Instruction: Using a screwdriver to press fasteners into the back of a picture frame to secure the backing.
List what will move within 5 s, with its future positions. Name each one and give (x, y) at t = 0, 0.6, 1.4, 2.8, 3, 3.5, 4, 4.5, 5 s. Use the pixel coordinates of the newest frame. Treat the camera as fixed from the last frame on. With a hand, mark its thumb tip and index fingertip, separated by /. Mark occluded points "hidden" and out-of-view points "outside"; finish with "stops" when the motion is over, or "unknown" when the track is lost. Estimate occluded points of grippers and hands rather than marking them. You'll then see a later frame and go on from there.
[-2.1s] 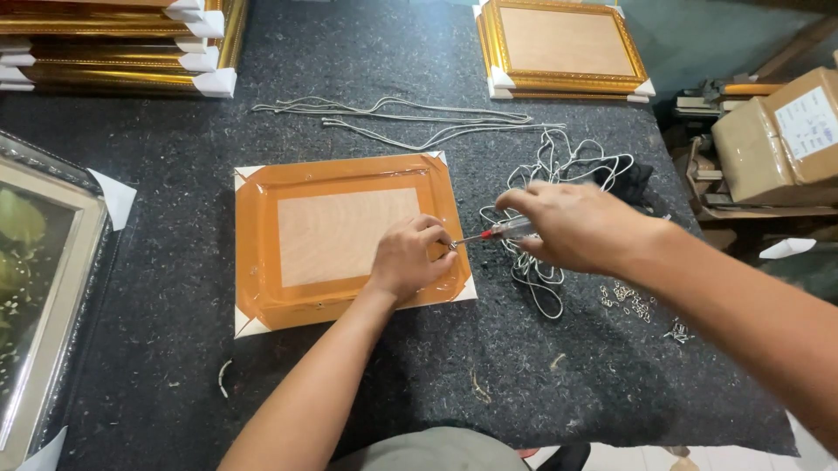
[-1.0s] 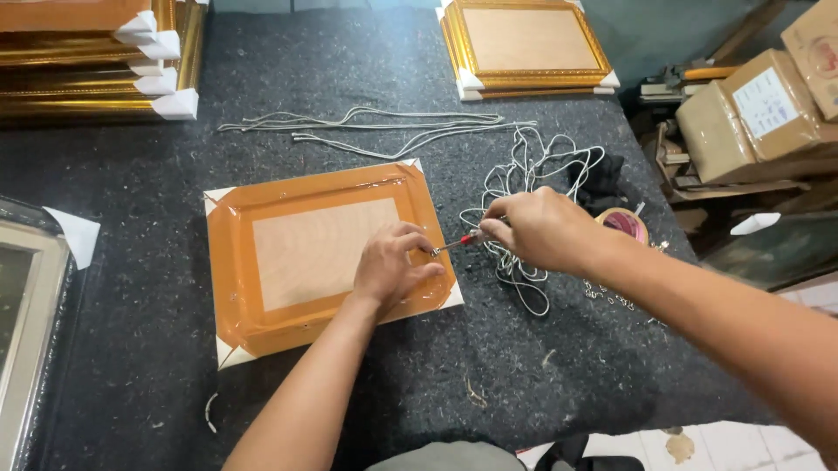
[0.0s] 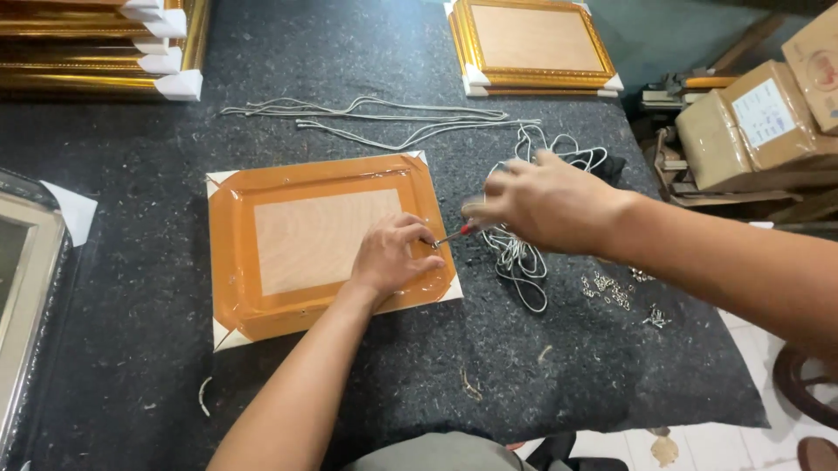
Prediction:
left hand: (440, 265)/(432, 246) (442, 263)/(432, 246) (444, 259)/(429, 246) (425, 254)/(431, 245) (441, 264)/(429, 245) (469, 312)/(432, 242) (470, 305)/(433, 244) (473, 307)/(431, 243) (461, 314)/(440, 233)
right hand: (506, 216)/(477, 213) (488, 230)/(489, 218) (476, 220)/(484, 211) (486, 215)/(466, 230) (486, 218)/(469, 230) (491, 230)/(472, 232) (482, 238)/(471, 229) (507, 221)/(479, 233) (486, 224)/(473, 239)

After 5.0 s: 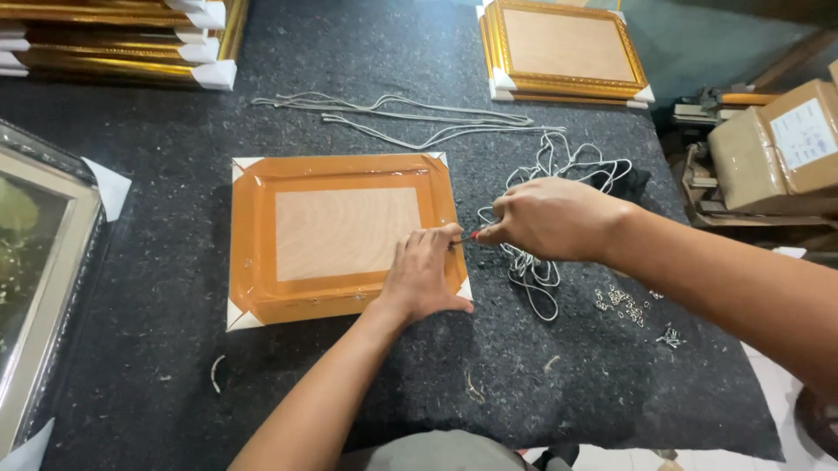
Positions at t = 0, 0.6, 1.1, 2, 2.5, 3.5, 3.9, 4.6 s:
left hand: (472, 316)/(457, 233) (473, 305)/(455, 241) (475, 306)/(456, 226) (474, 304)/(457, 227) (473, 305)/(456, 227) (471, 305)/(456, 228) (471, 304)/(453, 238) (450, 258)/(446, 238)
right hand: (504, 228)/(491, 242) (496, 234)/(489, 242) (525, 220)/(499, 230) (497, 227)/(483, 234) (502, 228)/(490, 233) (493, 221)/(485, 221) (510, 216)/(490, 224) (510, 232)/(499, 204)

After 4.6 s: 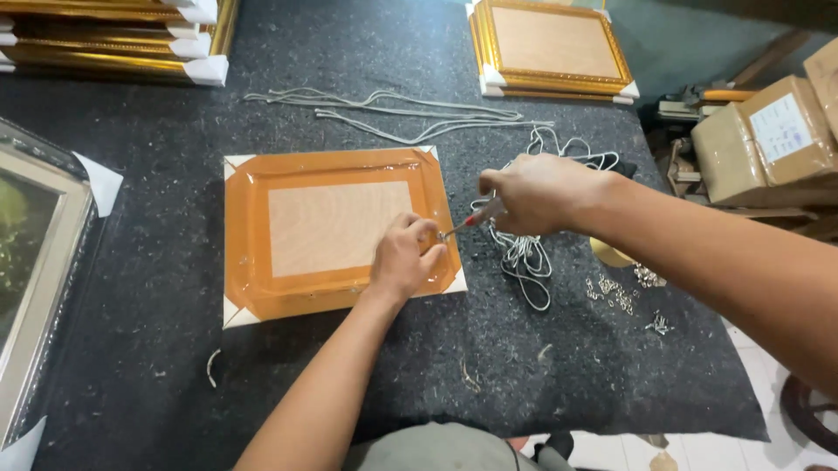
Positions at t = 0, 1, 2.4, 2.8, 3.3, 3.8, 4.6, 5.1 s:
left hand: (442, 252)/(437, 232) (444, 250)/(437, 245) (450, 256)/(446, 250) (453, 266)/(449, 251) (453, 269)/(451, 252) (442, 247)/(434, 244) (435, 243)/(440, 236) (451, 239)/(450, 240)
right hand: (499, 222)/(489, 196) (492, 206)/(486, 198) (461, 214)/(467, 218) (494, 208)/(475, 185) (473, 190)/(482, 196) (509, 193)/(485, 208) (480, 213)/(477, 214) (487, 213)/(481, 212)

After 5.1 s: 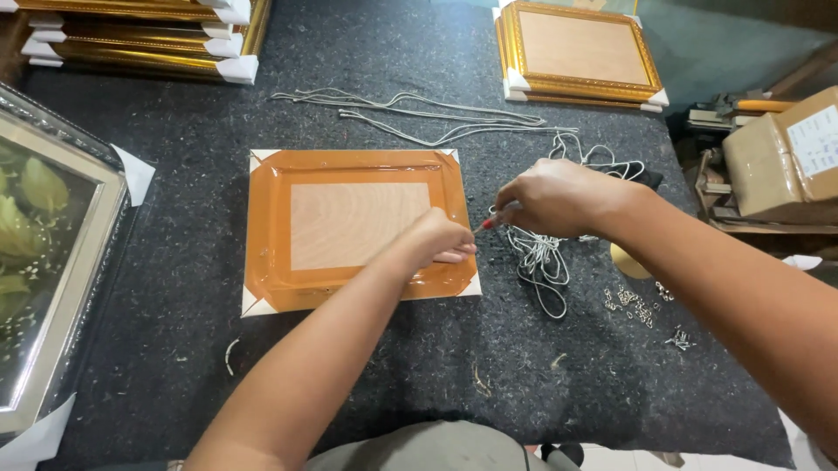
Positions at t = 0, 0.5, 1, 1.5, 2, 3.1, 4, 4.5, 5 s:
left hand: (467, 243)/(466, 243) (456, 247)/(460, 241) (460, 250)/(455, 248) (457, 245)/(437, 200) (460, 245)/(436, 196) (459, 245)/(433, 193) stops
right hand: (505, 219)/(498, 217) (525, 221)/(498, 221) (487, 227)/(502, 236) (499, 226)/(495, 197) (487, 203)/(498, 211) (487, 220)/(479, 226) (485, 232)/(477, 236) (518, 247)/(500, 215) (484, 208)/(486, 211)

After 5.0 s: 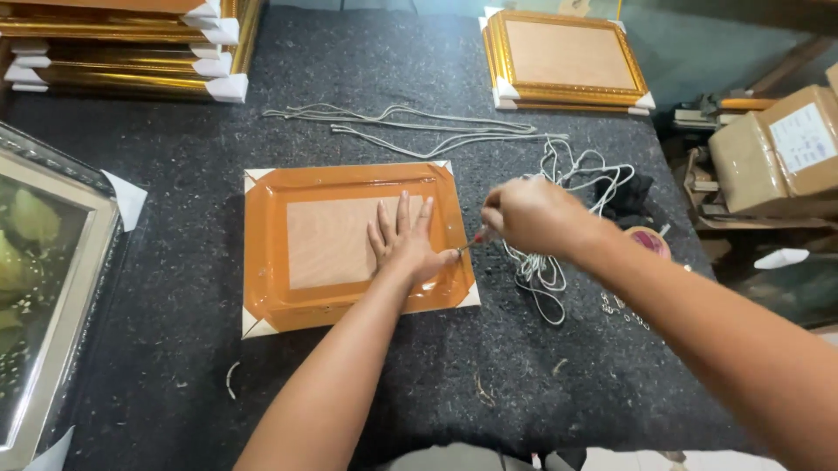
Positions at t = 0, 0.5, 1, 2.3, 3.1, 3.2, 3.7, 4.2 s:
right hand: (483, 220)/(484, 221) (509, 232)/(484, 238) (499, 216)/(503, 223) (498, 236)/(486, 245) (492, 238)/(496, 250) (496, 223)/(497, 238) (531, 238)/(499, 246) (492, 210)/(506, 228)

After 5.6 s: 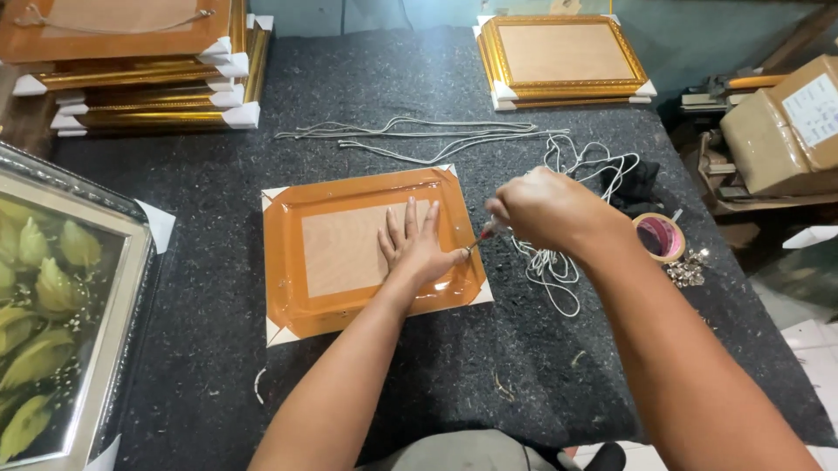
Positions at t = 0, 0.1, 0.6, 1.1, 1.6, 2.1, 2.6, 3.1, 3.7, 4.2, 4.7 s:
left hand: (469, 254)/(435, 206) (470, 255)/(434, 207) (469, 255)/(434, 207) (466, 253)/(434, 204) (467, 255)/(434, 205) (465, 252)/(433, 204) (466, 254)/(434, 205) (468, 253)/(435, 205) (464, 255)/(433, 205) (464, 259)/(434, 206) (463, 258)/(462, 250)
right hand: (499, 210)/(508, 228) (497, 206)/(505, 223) (511, 237)/(488, 235) (524, 230)/(494, 218) (504, 205)/(513, 212) (490, 212)/(506, 231) (494, 232)/(486, 239) (524, 236)/(495, 221) (518, 232)/(501, 217) (508, 227)/(494, 236) (496, 222)/(495, 233)

